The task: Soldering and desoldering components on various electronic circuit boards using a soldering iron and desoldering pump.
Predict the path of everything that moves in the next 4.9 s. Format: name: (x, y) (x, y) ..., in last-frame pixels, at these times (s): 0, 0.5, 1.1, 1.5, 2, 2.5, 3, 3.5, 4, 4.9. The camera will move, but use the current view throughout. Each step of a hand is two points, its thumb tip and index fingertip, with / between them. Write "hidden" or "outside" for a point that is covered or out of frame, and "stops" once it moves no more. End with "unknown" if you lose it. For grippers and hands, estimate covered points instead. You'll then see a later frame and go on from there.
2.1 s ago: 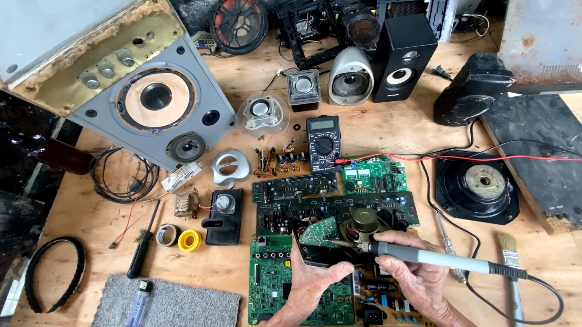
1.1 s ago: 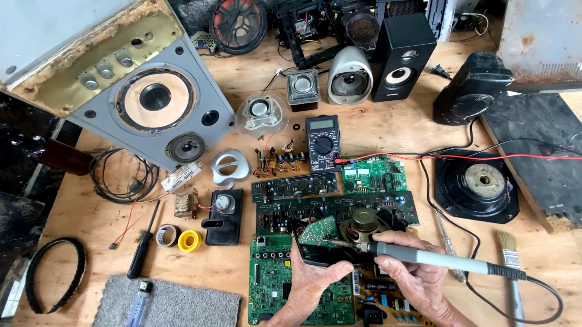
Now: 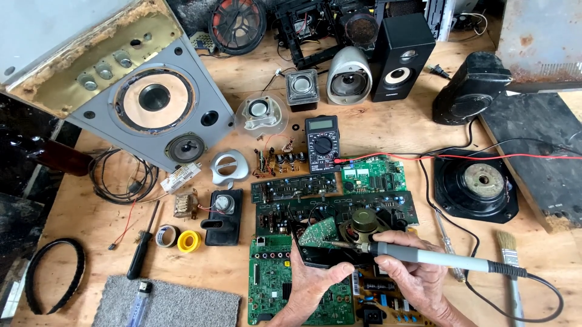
grey and white soldering iron: (427, 257) (428, 257) (428, 256) (428, 257) (427, 256) (428, 257) (429, 257) (431, 260) (437, 265) (434, 255)
left hand: (346, 262)/(295, 237) (347, 264)/(305, 226) (347, 263)/(296, 234) (347, 262)/(293, 238) (347, 262)/(297, 231) (348, 263)/(297, 230) (348, 263)/(294, 235) (351, 266)/(293, 236) (353, 267)/(294, 232) (356, 261)/(295, 229)
right hand: (378, 257)/(381, 235) (379, 257)/(381, 235) (379, 256)/(382, 235) (380, 256)/(382, 235) (380, 256)/(383, 235) (381, 256)/(383, 235) (381, 256)/(383, 236) (384, 257)/(387, 238) (389, 262)/(393, 240) (396, 251)/(395, 235)

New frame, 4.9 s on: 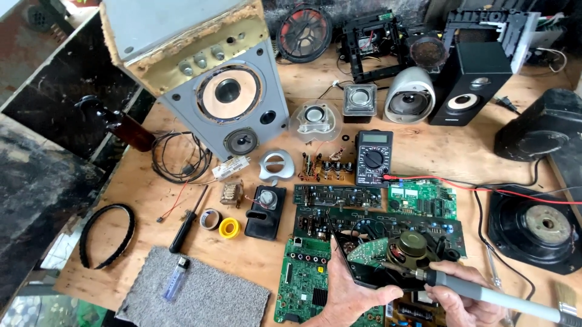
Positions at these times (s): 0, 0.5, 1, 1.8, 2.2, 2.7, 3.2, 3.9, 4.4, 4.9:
grey and white soldering iron: (482, 293) (480, 291) (474, 288) (460, 284) (464, 287) (470, 289) (471, 267) (469, 265) (463, 269) (470, 266)
black speaker housing with driver and green circuit board: (389, 261) (393, 260) (395, 261) (389, 259) (389, 259) (386, 257) (377, 236) (380, 236) (378, 238) (373, 245)
left hand: (394, 282)/(329, 238) (394, 280)/(332, 237) (395, 279)/(333, 241) (395, 271)/(331, 243) (395, 276)/(330, 241) (390, 280)/(336, 241) (382, 254)/(323, 231) (386, 257)/(327, 228) (381, 257)/(331, 234) (377, 266)/(335, 229)
right hand: (438, 280)/(439, 264) (444, 279)/(441, 265) (443, 284)/(439, 266) (436, 281)/(426, 261) (434, 280)/(427, 264) (430, 280)/(426, 263) (421, 258)/(422, 238) (424, 254)/(425, 238) (416, 258)/(417, 241) (416, 263)/(415, 244)

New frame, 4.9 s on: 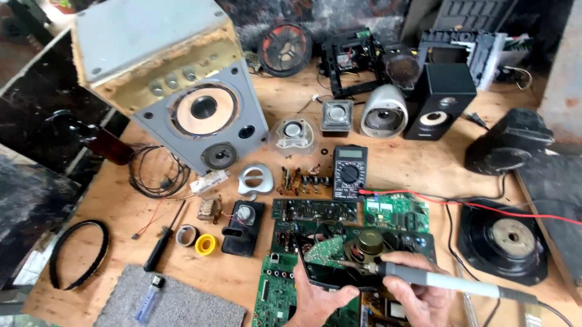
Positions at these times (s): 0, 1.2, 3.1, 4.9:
grey and white soldering iron: (436, 280) (429, 294) stops
left hand: (351, 280)/(313, 243) (344, 288)/(296, 259) (330, 278)/(320, 251) (345, 288)/(311, 250)
right hand: (386, 278)/(386, 259) (375, 286)/(379, 261) stops

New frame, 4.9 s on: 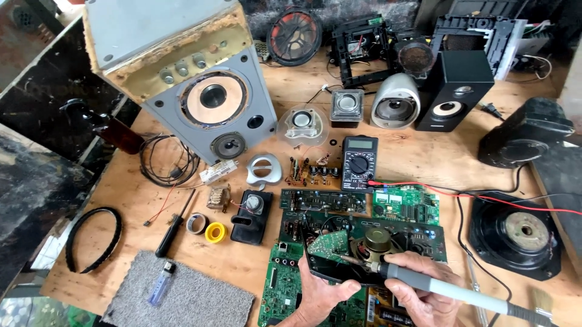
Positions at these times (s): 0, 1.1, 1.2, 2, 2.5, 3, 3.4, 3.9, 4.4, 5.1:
grey and white soldering iron: (441, 288) (452, 283) (453, 283) (449, 283) (447, 285) (450, 283) (450, 283) (452, 285) (446, 283) (451, 281)
black speaker housing with driver and green circuit board: (355, 253) (348, 254) (347, 253) (343, 254) (344, 254) (343, 254) (343, 254) (345, 253) (348, 256) (351, 257)
left hand: (354, 278)/(319, 240) (348, 279)/(313, 244) (347, 280)/(314, 242) (345, 283)/(312, 245) (351, 281)/(323, 241) (350, 282)/(318, 243) (348, 282)/(314, 243) (348, 279)/(326, 242) (354, 286)/(323, 228) (358, 287)/(329, 230)
right hand: (389, 279)/(392, 256) (401, 274)/(403, 254) (402, 273)/(402, 254) (394, 273)/(397, 253) (393, 274)/(396, 255) (398, 272)/(400, 251) (397, 272)/(400, 252) (400, 276)/(400, 255) (394, 275)/(393, 255) (399, 274)/(396, 258)

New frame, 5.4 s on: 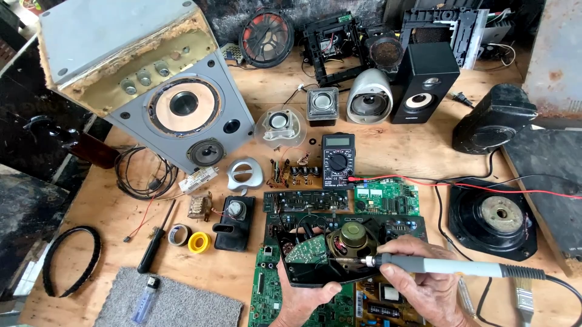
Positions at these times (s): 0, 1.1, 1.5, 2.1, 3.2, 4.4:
grey and white soldering iron: (435, 265) (430, 264) (429, 264) (432, 260) (422, 257) (428, 232)
left hand: (333, 282)/(304, 228) (332, 278)/(303, 226) (333, 277)/(309, 226) (332, 277)/(301, 226) (335, 279)/(310, 231) (313, 262)/(322, 224)
right hand: (384, 264)/(382, 249) (379, 262)/(377, 247) (379, 261)/(378, 246) (383, 258)/(381, 244) (399, 257)/(393, 246) (432, 222)/(414, 219)

